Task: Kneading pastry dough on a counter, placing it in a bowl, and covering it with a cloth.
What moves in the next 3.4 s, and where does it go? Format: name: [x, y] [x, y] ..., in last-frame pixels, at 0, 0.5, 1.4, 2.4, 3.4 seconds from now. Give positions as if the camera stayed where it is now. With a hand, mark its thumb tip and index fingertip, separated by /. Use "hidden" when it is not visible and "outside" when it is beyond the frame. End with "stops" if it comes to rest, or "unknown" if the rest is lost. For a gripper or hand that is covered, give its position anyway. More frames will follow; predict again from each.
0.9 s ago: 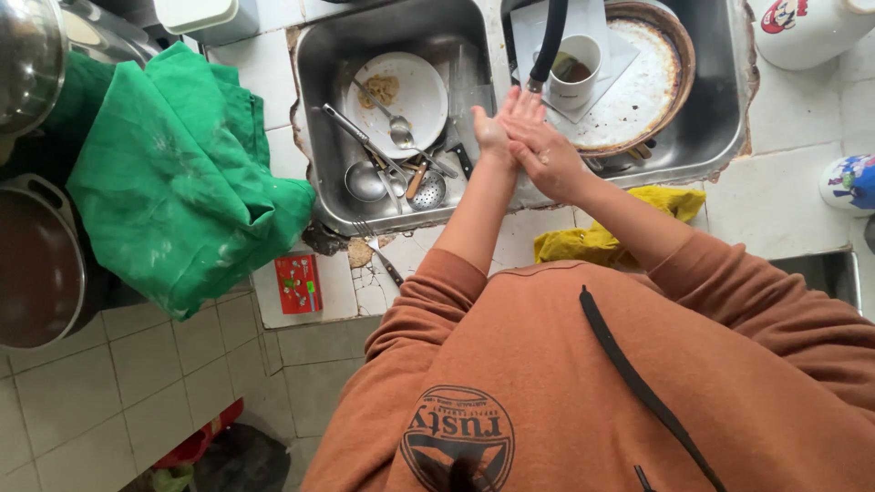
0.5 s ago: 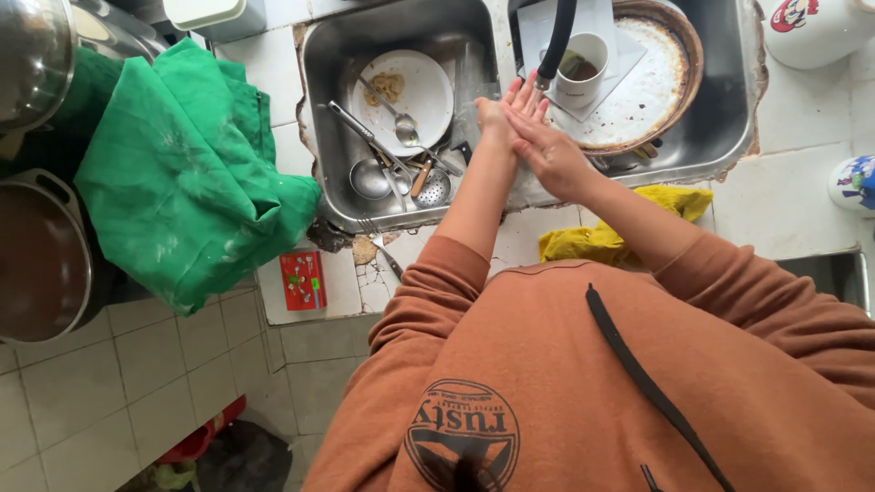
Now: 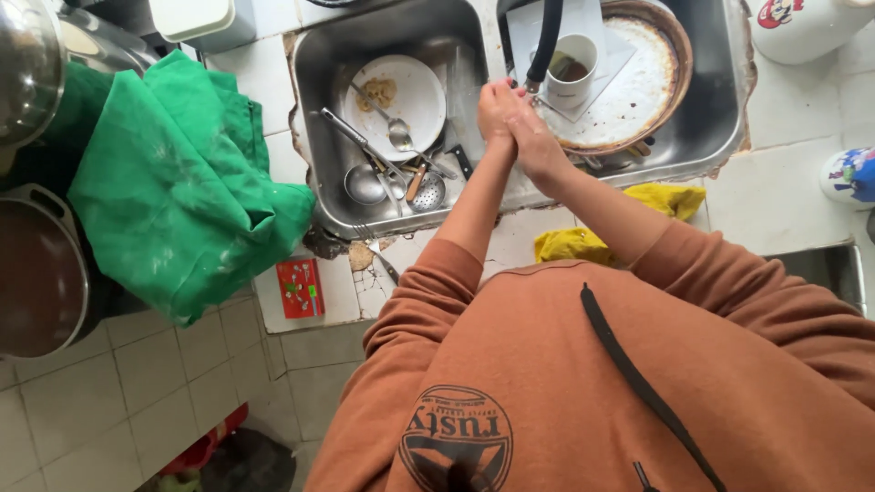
left hand: [503, 82]/[522, 87] [532, 119]/[530, 88] [517, 88]/[542, 80] [546, 125]/[522, 124] [507, 125]/[530, 115]
right hand: [516, 107]/[506, 96] [519, 87]/[487, 102] [527, 110]/[499, 110] [515, 82]/[491, 91] [514, 102]/[478, 108]

